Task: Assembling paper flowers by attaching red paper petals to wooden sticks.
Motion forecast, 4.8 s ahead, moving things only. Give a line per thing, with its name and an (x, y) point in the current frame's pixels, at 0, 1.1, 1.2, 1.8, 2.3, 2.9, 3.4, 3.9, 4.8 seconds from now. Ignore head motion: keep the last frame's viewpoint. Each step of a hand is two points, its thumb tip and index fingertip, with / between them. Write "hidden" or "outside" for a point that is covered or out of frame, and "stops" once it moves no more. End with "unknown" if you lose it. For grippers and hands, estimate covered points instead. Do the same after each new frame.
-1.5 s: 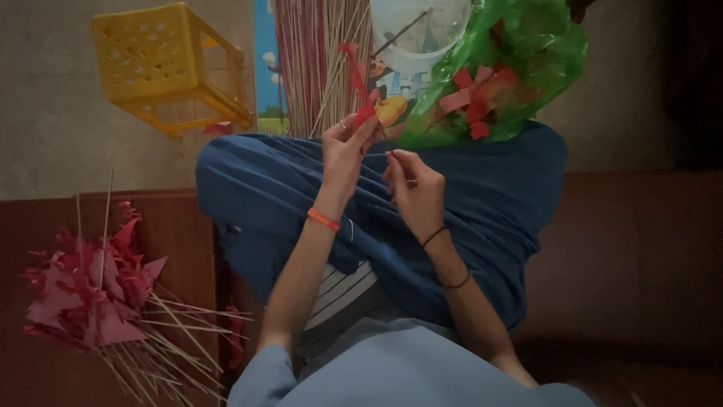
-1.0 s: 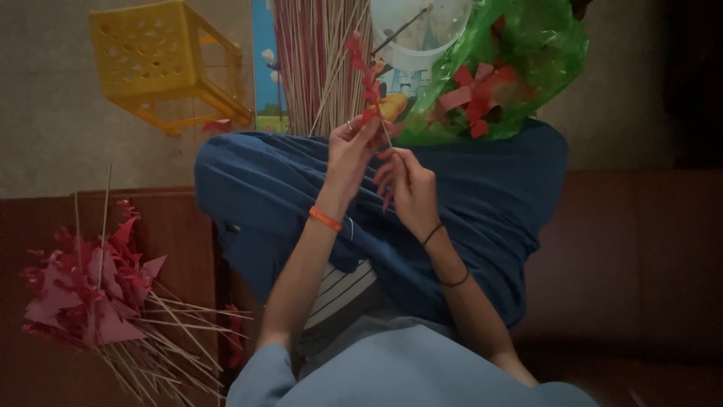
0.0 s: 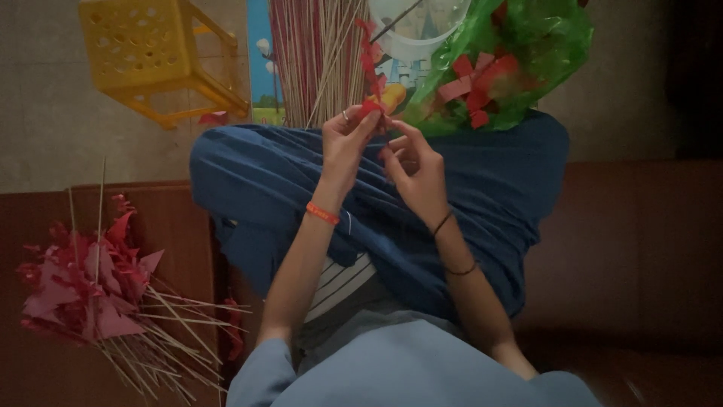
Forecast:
stick wrapped with red paper petals: (377, 107) (397, 112) (395, 113) (391, 112) (371, 108) (367, 107) (371, 106) (372, 110) (378, 111)
left hand: (373, 112)/(379, 109) (387, 123)/(390, 115) (386, 121)/(390, 114) (384, 120)/(388, 112) (365, 109)/(371, 102) (359, 107)/(364, 101) (362, 108)/(365, 102) (366, 108)/(369, 103) (365, 111)/(370, 105)
right hand: (386, 153)/(390, 119) (417, 107)/(403, 110) (424, 105)/(404, 109) (407, 138)/(403, 135) (381, 167)/(364, 178) (378, 169)/(381, 160) (389, 161)/(379, 161) (374, 170)/(387, 150) (390, 159)/(376, 159)

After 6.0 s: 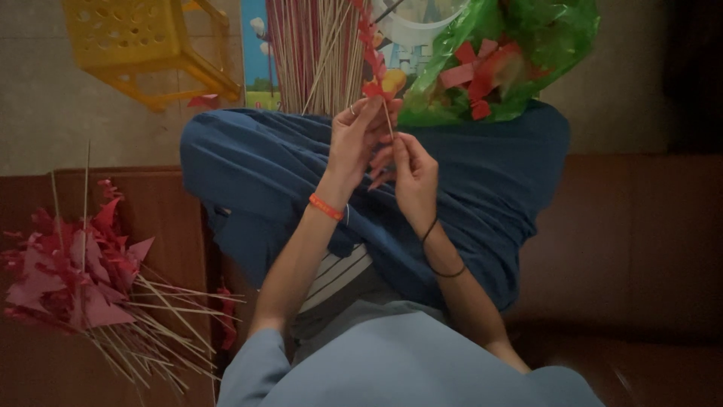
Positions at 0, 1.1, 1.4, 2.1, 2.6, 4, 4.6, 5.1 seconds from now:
stick wrapped with red paper petals: (383, 99) (389, 102) (398, 98) (389, 102) (389, 106) (397, 117) stops
left hand: (373, 102)/(382, 101) (379, 111)/(381, 101) (386, 113)/(386, 100) (384, 108)/(383, 97) (385, 111)/(386, 100) (396, 126)/(391, 99) (393, 119)/(392, 106) (390, 119)/(393, 115)
right hand: (396, 141)/(382, 138) (388, 109)/(398, 90) (395, 103)/(399, 94) (391, 114)/(392, 100) (395, 114)/(393, 105) (400, 123)/(399, 119) stops

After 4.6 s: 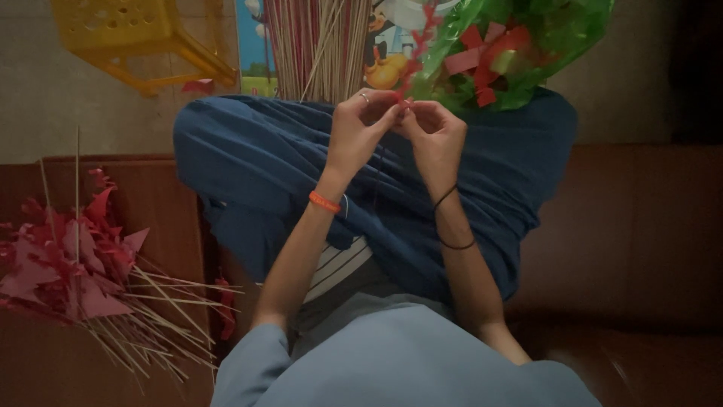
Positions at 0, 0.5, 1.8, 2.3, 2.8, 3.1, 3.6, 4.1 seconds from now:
stick wrapped with red paper petals: (402, 102) (399, 100) (358, 86) (366, 90) (363, 85) (361, 85) (359, 86) (352, 82)
left hand: (397, 107)/(397, 93) (394, 106)/(397, 102) (359, 92)/(361, 85) (365, 96)/(366, 90) (360, 97)/(362, 90) (357, 89)/(361, 84) (353, 90)/(359, 85) (348, 86)/(349, 77)

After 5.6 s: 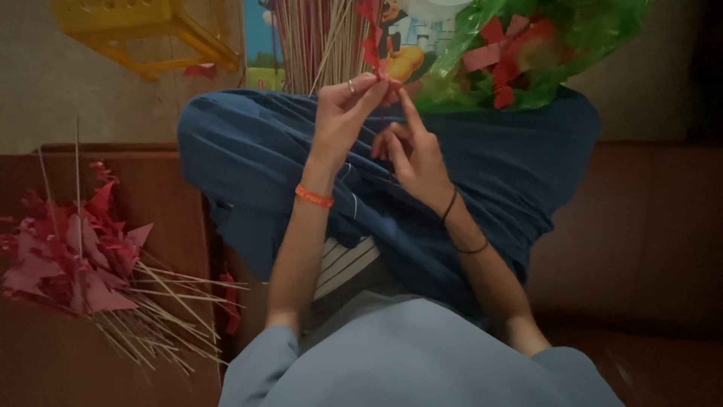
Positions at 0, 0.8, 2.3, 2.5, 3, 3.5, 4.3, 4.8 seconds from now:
thin bare wooden stick: hidden hidden hidden hidden hidden (348, 24) (380, 21) (416, 16)
red paper strip: hidden hidden hidden hidden hidden (506, 53) (499, 56) (479, 67)
left hand: (380, 87)/(390, 80) (380, 87)/(388, 75) (143, 133)/(125, 114) (320, 32)/(304, 28) (326, 48)/(324, 21) (335, 34)/(331, 31) (347, 49)/(350, 34) (386, 33)/(386, 29)
right hand: (389, 138)/(401, 83) (397, 132)/(406, 85) (413, 133)/(419, 102) (439, 128)/(452, 95) (456, 78)/(486, 34) (483, 64)/(505, 38) (510, 59)/(538, 31) (504, 64)/(548, 28)

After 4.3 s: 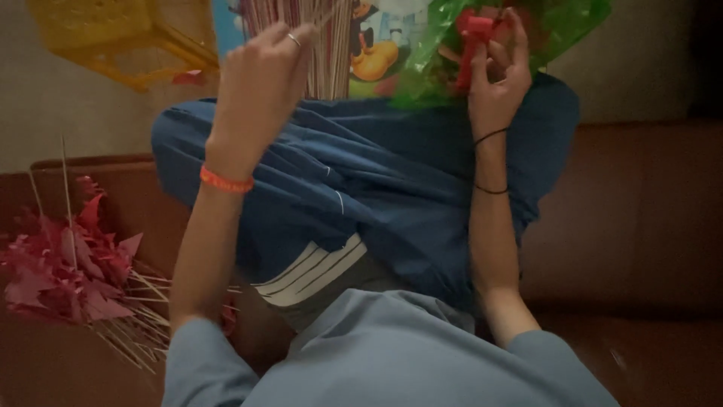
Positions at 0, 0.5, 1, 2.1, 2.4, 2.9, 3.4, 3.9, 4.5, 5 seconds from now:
thin bare wooden stick: (329, 16) (374, 9) hidden (325, 31) (325, 31) (325, 31) (325, 31) (325, 31) (325, 31) (357, 31)
red paper strip: (471, 45) (452, 57) (467, 52) (412, 77) (408, 73) (385, 76) (375, 71) (387, 72) (382, 96) (339, 105)
left hand: (306, 46)/(309, 32) (352, 28)/(352, 24) unknown
right hand: (482, 48)/(509, 17) (477, 52)/(518, 13) (467, 53)/(508, 14) (427, 86)/(439, 56) (409, 95)/(435, 34) (397, 105)/(426, 43) (402, 97)/(440, 46) (400, 102)/(450, 49) (404, 118)/(447, 48) (388, 26)/(371, 32)

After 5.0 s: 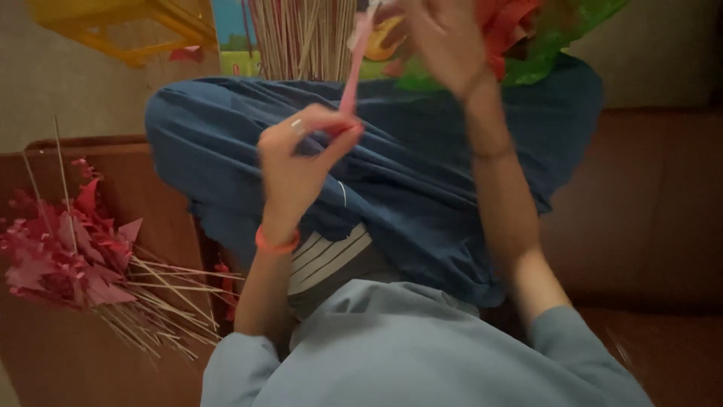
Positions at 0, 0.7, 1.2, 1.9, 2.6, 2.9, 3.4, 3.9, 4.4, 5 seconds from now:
thin bare wooden stick: (374, 7) (481, 11) outside (479, 36) (420, 64) (396, 37) (403, 37) (398, 40) (402, 43) (410, 61)
red paper strip: (351, 90) (277, 88) (318, 76) outside outside outside outside outside outside outside
left hand: (358, 132)/(354, 121) (303, 101)/(302, 86) (330, 89)/(332, 73) outside outside outside outside (385, 3)/outside (393, 18)/outside (400, 25)/outside
right hand: (406, 1)/(386, 8) outside/(429, 11) (512, 7)/(509, 2) (489, 73)/(473, 59) (460, 134)/(440, 128) (506, 118)/(489, 81) (406, 57)/outside (418, 42)/outside (420, 50)/(414, 2) (429, 62)/(419, 7)

